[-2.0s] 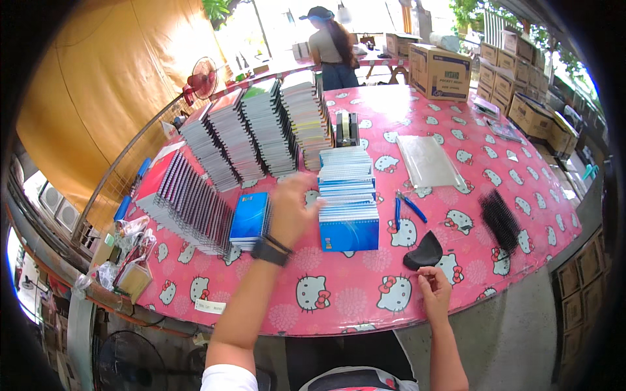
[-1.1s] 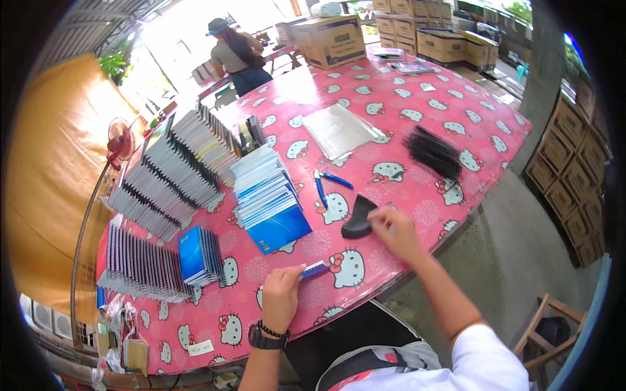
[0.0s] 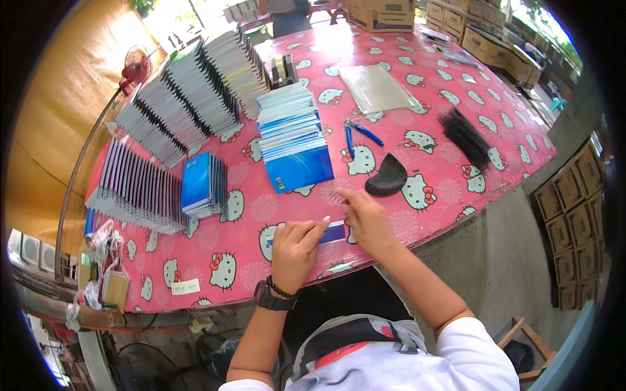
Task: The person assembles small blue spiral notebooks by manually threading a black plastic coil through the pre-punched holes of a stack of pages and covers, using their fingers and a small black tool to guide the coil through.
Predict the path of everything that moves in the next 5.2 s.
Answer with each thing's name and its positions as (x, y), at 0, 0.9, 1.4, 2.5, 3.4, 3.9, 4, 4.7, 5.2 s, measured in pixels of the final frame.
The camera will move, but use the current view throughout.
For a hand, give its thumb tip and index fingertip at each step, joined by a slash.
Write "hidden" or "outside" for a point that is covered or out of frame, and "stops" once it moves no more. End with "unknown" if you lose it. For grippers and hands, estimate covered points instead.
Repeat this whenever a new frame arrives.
black curved rubber tool: (387, 177) (387, 177) (387, 177) (348, 236) (336, 224) (340, 224) (343, 225) (308, 224) (372, 186)
small blue notebook: (315, 235) (315, 241) (309, 248) (312, 251) (301, 238) (315, 244) (315, 244) (318, 245) (328, 242)
black plastic spiral coil: (347, 204) (361, 230) (366, 241) (359, 255) (339, 243) (342, 239) (341, 241) (313, 242) (334, 234)
left hand: (318, 236)/(327, 219) (322, 241)/(331, 229) (346, 252)/(337, 233) (334, 255)/(320, 245) (310, 238)/(261, 215) (312, 247)/(295, 238) (312, 247)/(295, 239) (313, 248)/(299, 236) (321, 244)/(309, 234)
right hand: (346, 209)/(341, 194) (362, 231)/(354, 222) (361, 230)/(349, 206) (372, 234)/(356, 231) (352, 217)/(340, 218) (352, 222)/(340, 224) (354, 220)/(338, 224) (322, 222)/(316, 219) (372, 203)/(368, 182)

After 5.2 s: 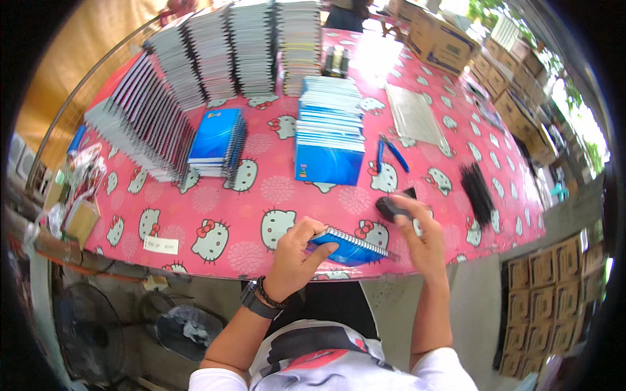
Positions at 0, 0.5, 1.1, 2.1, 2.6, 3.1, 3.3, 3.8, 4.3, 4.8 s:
small blue notebook: (347, 248) (342, 247) (343, 251) (328, 236) (208, 136) (209, 131) stops
small blue notebook: (329, 165) (329, 165) (329, 165) (329, 165) (329, 165) (335, 164) (328, 160) (319, 216) (331, 206) (319, 229)
black plastic spiral coil: (360, 242) (364, 241) (362, 252) (329, 225) (226, 138) (228, 133) stops
black plastic spiral coil: hidden hidden hidden hidden hidden hidden hidden hidden (468, 184) (371, 211)
left hand: (333, 246)/(322, 232) (335, 248)/(327, 239) (332, 254)/(326, 243) (303, 226)/(294, 219) (196, 154)/(180, 146) (318, 154)/(316, 138) (319, 147)/(319, 135) (307, 210)/(311, 201) (312, 211)/(336, 193) (321, 237)/(332, 220)
right hand: (392, 222)/(395, 202) (346, 251)/(348, 216) (339, 261)/(351, 239) (333, 244)/(344, 206) (383, 222)/(389, 204) (393, 222)/(398, 210) (420, 224)/(424, 216) (466, 197)/(472, 190) (462, 183)/(465, 169) (368, 215)/(365, 199)

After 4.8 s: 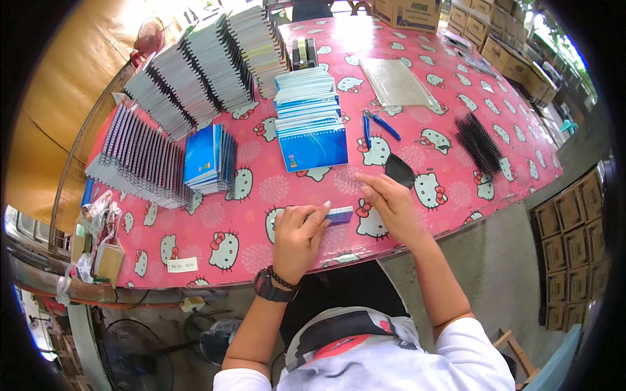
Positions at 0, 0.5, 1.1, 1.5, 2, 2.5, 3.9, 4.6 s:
black curved rubber tool: (398, 173) (398, 173) (398, 173) (398, 173) (393, 182) (361, 217) (311, 197) (417, 164)
black plastic spiral coil: (367, 188) (380, 207) (381, 206) (377, 213) (386, 228) (375, 234) (339, 213) (338, 217)
left hand: (323, 224)/(329, 205) (327, 220)/(328, 211) (328, 220)/(328, 212) (338, 222)/(337, 208) (351, 232)/(348, 216) (334, 234)/(321, 221) (327, 220)/(298, 207) (299, 211)/(295, 202)
right hand: (365, 193)/(358, 177) (381, 211)/(376, 202) (382, 213)/(377, 204) (377, 217)/(366, 191) (396, 203)/(391, 169) (393, 211)/(365, 214) (337, 195)/(330, 193) (410, 179)/(422, 158)

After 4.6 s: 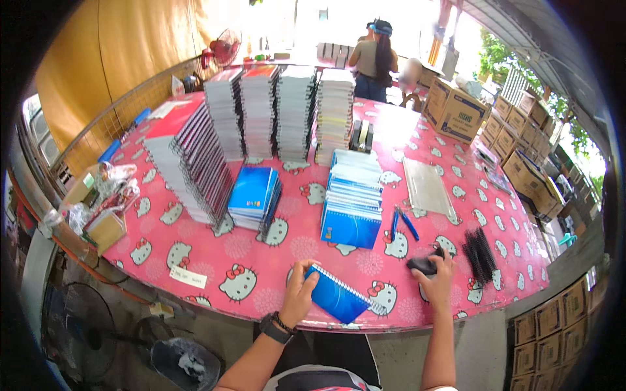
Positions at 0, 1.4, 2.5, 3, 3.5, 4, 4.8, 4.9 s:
small blue notebook: (337, 294) (343, 312) (344, 302) (344, 297) (257, 186) (248, 188) stops
black plastic spiral coil: (349, 289) (347, 300) (355, 304) (338, 296) hidden hidden hidden hidden
left hand: (319, 275)/(316, 266) (332, 301)/(333, 294) (330, 302)/(333, 295) (338, 298)/(332, 289) (261, 149)/(254, 147) (261, 199)/(240, 154) (348, 217)/(354, 208) (348, 216)/(354, 206)
right hand: (413, 274)/(427, 259) (344, 305)/(348, 282) (338, 309)/(350, 295) (345, 301)/(349, 290) (394, 279)/(395, 276) (387, 286)/(390, 282) stops

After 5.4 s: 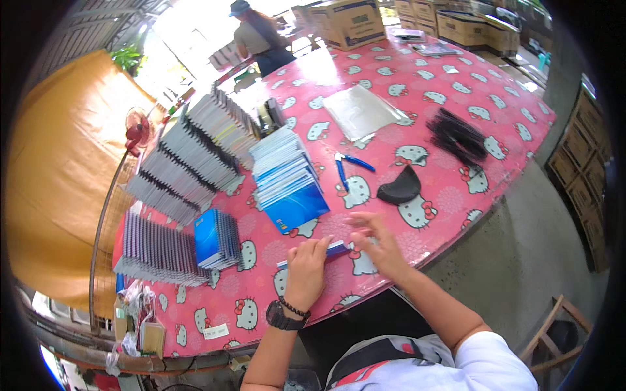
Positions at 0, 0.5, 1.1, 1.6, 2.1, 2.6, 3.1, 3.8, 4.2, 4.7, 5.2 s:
black curved rubber tool: (401, 187) (401, 187) (401, 187) (401, 187) (401, 187) (400, 186) (369, 237) (335, 253) (335, 260) (315, 249) (335, 227)
small blue notebook: (317, 255) (307, 255) (313, 269) (315, 272) (310, 272) (311, 276) (318, 276) (311, 279) (323, 271) stops
black plastic spiral coil: hidden hidden (453, 144) (374, 240) (362, 253) (378, 262) (370, 269) (350, 274) (349, 271) (328, 266) (333, 265)
left hand: (321, 258)/(328, 246) (321, 253)/(316, 244) (330, 267)/(327, 253) (328, 268)/(331, 257) (332, 267)/(330, 257) (350, 271)/(343, 264) (346, 274)/(332, 265) (325, 270)/(296, 258) (331, 272)/(308, 264) (329, 271)/(307, 265) (312, 269)/(308, 262)
right hand: (353, 235)/(353, 218) (346, 207)/(346, 201) (450, 139)/(451, 128) (375, 241)/(361, 231) (364, 259)/(353, 250) (397, 194)/(407, 163) (378, 244)/(372, 231) (342, 255)/(349, 249) (348, 253)/(342, 252) (321, 241)/(328, 239) (347, 236)/(344, 211)

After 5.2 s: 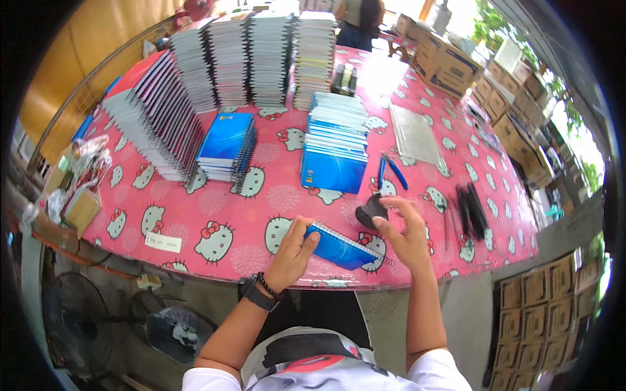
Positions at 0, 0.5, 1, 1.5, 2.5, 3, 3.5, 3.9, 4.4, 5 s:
black curved rubber tool: (372, 212) (379, 210) (379, 210) (363, 217) (368, 220) (369, 218) (369, 218) (369, 218) (369, 218) (359, 220)
small blue notebook: (341, 247) (337, 248) (325, 238) (219, 132) (227, 135) stops
small blue notebook: (334, 172) (334, 172) (334, 172) (334, 172) (340, 174) (325, 191) (321, 239) (321, 244) (317, 243) (305, 249)
black plastic spiral coil: (354, 244) (360, 248) (322, 229) (238, 134) (245, 140) stops
black plastic spiral coil: (447, 229) (447, 229) (447, 229) (447, 229) (447, 229) (447, 229) (433, 213) (378, 248) (368, 252) (376, 269)
left hand: (321, 236)/(316, 227) (333, 251)/(327, 240) (321, 229)/(312, 221) (202, 148)/(194, 139) (337, 164)/(338, 151) (314, 185)/(317, 174) (311, 241)/(330, 230) (311, 247)/(333, 239) (337, 256)/(342, 237) (334, 265)/(333, 252)
right hand: (371, 225)/(380, 203) (340, 253)/(347, 234) (332, 237)/(335, 218) (353, 241)/(363, 211) (365, 229)/(373, 217) (391, 220)/(397, 212) (432, 209)/(432, 194) (366, 253)/(362, 240) (361, 253)/(359, 230) (360, 245)/(363, 212)

